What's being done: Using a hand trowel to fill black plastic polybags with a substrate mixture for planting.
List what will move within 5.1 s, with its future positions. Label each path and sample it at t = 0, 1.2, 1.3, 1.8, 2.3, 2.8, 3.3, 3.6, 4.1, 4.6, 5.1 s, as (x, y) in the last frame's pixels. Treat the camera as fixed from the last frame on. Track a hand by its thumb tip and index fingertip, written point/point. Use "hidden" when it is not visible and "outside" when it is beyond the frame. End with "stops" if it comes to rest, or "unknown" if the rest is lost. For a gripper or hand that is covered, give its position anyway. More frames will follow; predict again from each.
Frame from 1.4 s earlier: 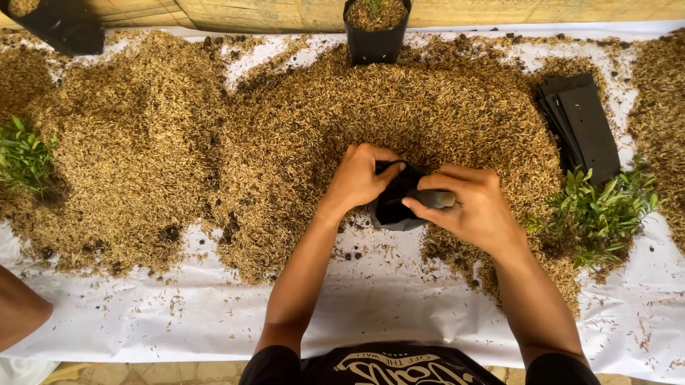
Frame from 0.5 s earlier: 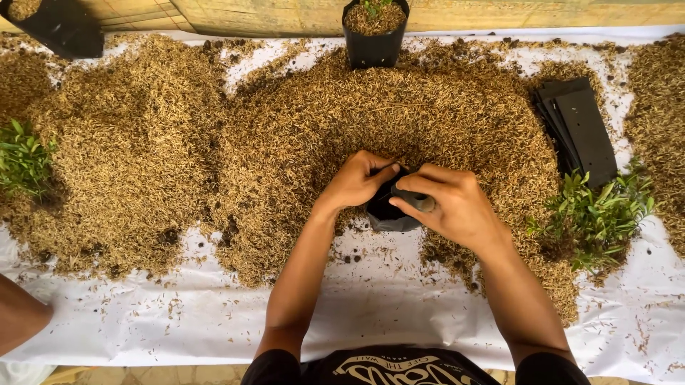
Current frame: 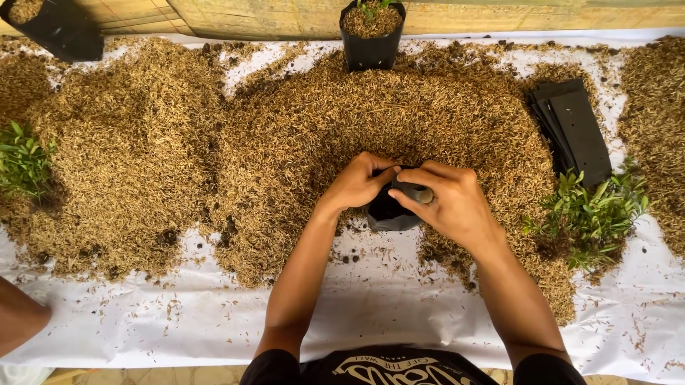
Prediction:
dark hand trowel: (405, 191) (412, 198) (405, 204) (405, 208) (412, 193) (407, 188) (400, 196) (409, 191) (415, 195) (420, 204) (411, 213)
left hand: (395, 174)/(408, 170) (402, 178)/(413, 166) (403, 182)/(414, 167) (399, 178)/(412, 166) (398, 174)/(411, 165) (397, 175)/(407, 169) (395, 169)/(405, 165) (399, 174)/(408, 168) (401, 175)/(410, 166) (393, 172)/(404, 158) (398, 171)/(408, 156)
right hand: (396, 195)/(398, 185) (411, 205)/(412, 194) (398, 211)/(400, 201) (400, 219)/(400, 209) (407, 197)/(408, 190) (400, 192)/(401, 185) (389, 207)/(387, 197) (405, 193)/(403, 185) (412, 197)/(410, 191) (416, 210)/(415, 203) (406, 223)/(402, 214)

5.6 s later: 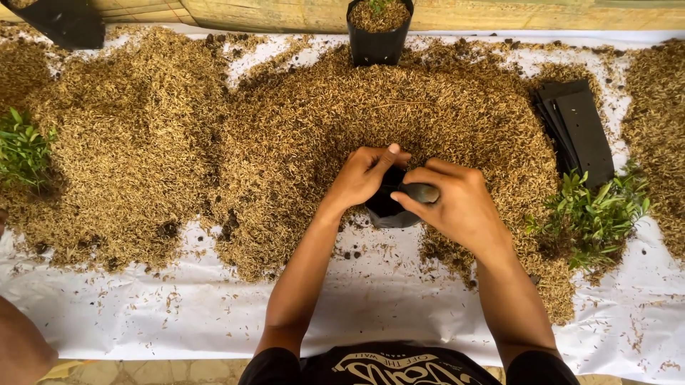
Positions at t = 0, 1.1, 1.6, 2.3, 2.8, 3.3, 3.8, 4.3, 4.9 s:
dark hand trowel: (409, 191) (434, 184) (422, 189) (480, 125) (455, 141) (449, 143) (480, 143) (473, 167) (425, 204)
left hand: (396, 148)/(413, 159) (394, 145)/(418, 159) (394, 145)/(416, 157) (379, 139)/(389, 139) (369, 134)/(378, 130) (373, 133)/(382, 128) (377, 137)/(386, 131) (380, 140)/(388, 132) (391, 142)/(414, 150)
right hand: (398, 198)/(405, 192) (414, 176)/(444, 198) (410, 190)/(423, 196) (487, 109)/(491, 114) (474, 140)/(483, 130) (461, 148)/(468, 143) (496, 151)/(505, 138) (485, 174)/(501, 152) (432, 217)/(428, 205)

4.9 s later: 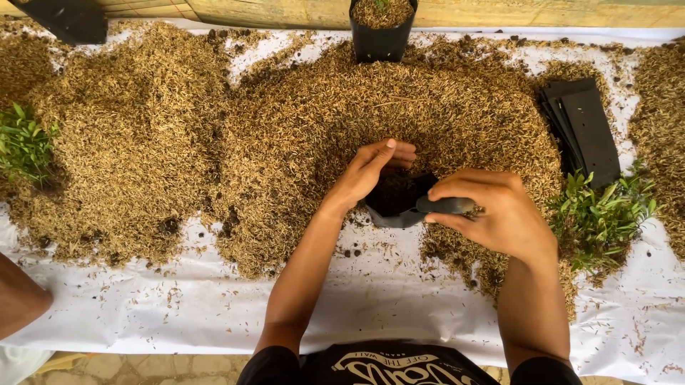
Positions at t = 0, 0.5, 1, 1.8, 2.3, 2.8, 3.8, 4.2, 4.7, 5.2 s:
dark hand trowel: (426, 204) (424, 192) (418, 184) (429, 194) (485, 132) (450, 145) (478, 167) (465, 195) (424, 187) (426, 190)
left hand: (393, 140)/(417, 149) (392, 139)/(417, 149) (393, 138)/(419, 148) (392, 137)/(415, 145) (370, 140)/(377, 140) (375, 146)/(380, 143) (382, 144)/(387, 138) (399, 183)/(404, 175) (398, 171)/(403, 169) (400, 170)/(404, 166)
right hand: (433, 218)/(429, 205) (430, 205)/(427, 194) (423, 195)/(414, 186) (435, 209)/(428, 198) (498, 123)/(515, 113) (469, 152)/(467, 150) (496, 176)/(502, 153) (481, 198)/(487, 191) (432, 201)/(431, 190) (425, 203)/(425, 193)

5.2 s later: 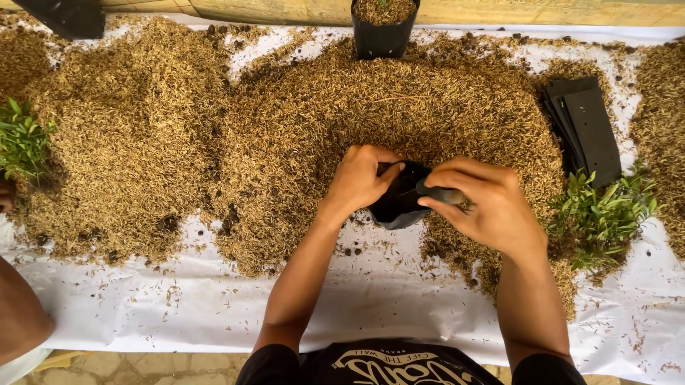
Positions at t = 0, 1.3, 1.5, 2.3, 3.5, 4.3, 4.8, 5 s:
dark hand trowel: (426, 189) (412, 191) (414, 185) (423, 194) (406, 204) (432, 194) (414, 197) (468, 171)
left hand: (399, 169)/(403, 165) (372, 179)/(372, 178) (375, 180)/(376, 179) (378, 182)/(377, 182) (383, 178)/(376, 185) (387, 173)/(382, 174) (392, 171)/(384, 184) (382, 155)/(379, 170)
right hand: (426, 202)/(425, 192) (413, 205)/(411, 194) (413, 196)/(412, 187) (422, 202)/(420, 193) (406, 215)/(400, 206) (429, 206)/(429, 195) (409, 205)/(409, 197) (495, 172)/(502, 154)

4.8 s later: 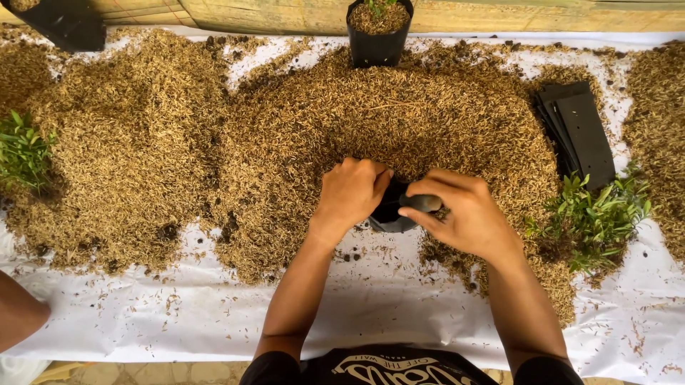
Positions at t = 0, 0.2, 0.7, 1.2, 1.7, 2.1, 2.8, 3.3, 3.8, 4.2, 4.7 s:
dark hand trowel: (410, 202) (462, 176) (434, 141) (441, 138) (487, 150) (468, 176) (416, 193) (419, 190) (432, 202) (427, 208) (485, 141)
left hand: (389, 177)/(381, 189) (379, 161)/(376, 176) (365, 172)/(361, 173) (375, 154)/(384, 140) (399, 189)/(396, 178) (391, 177)/(395, 172) (393, 181)/(397, 175) (391, 179)/(397, 171) (394, 178)/(398, 170) (394, 175)/(397, 170) (360, 159)/(367, 157)
right hand: (406, 210)/(405, 202) (488, 176)/(495, 159) (445, 128)/(456, 132) (465, 115)/(469, 121) (520, 127)/(518, 126) (496, 190)/(506, 169) (414, 203)/(408, 195) (417, 201)/(411, 192) (432, 215)/(427, 204) (428, 222)/(423, 211) (505, 136)/(514, 126)

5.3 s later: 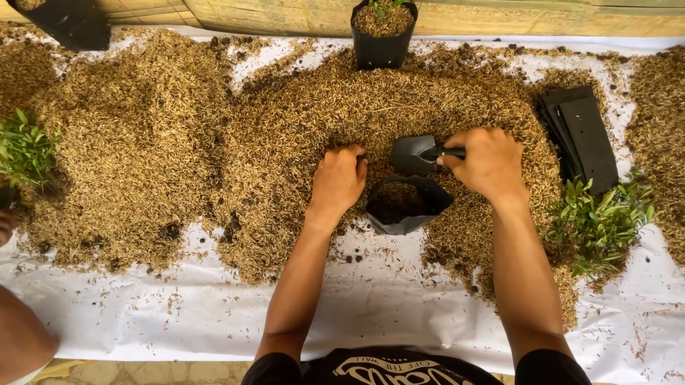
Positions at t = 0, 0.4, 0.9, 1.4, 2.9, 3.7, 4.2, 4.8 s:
dark hand trowel: (432, 154) (410, 150) (473, 163) (446, 202) (405, 195) (422, 194) (414, 199) (415, 210)
left hand: (365, 168)/(367, 159) (360, 160)/(362, 152) (363, 156)/(364, 155) (395, 183)/(401, 166) (396, 172)/(404, 173) stops
right hand: (449, 159)/(447, 150) (422, 157)/(422, 149) (483, 173)/(489, 154) (450, 202)/(456, 197) (403, 208)/(397, 201) (424, 201)/(419, 193) (413, 212)/(410, 204) (415, 221)/(408, 210)

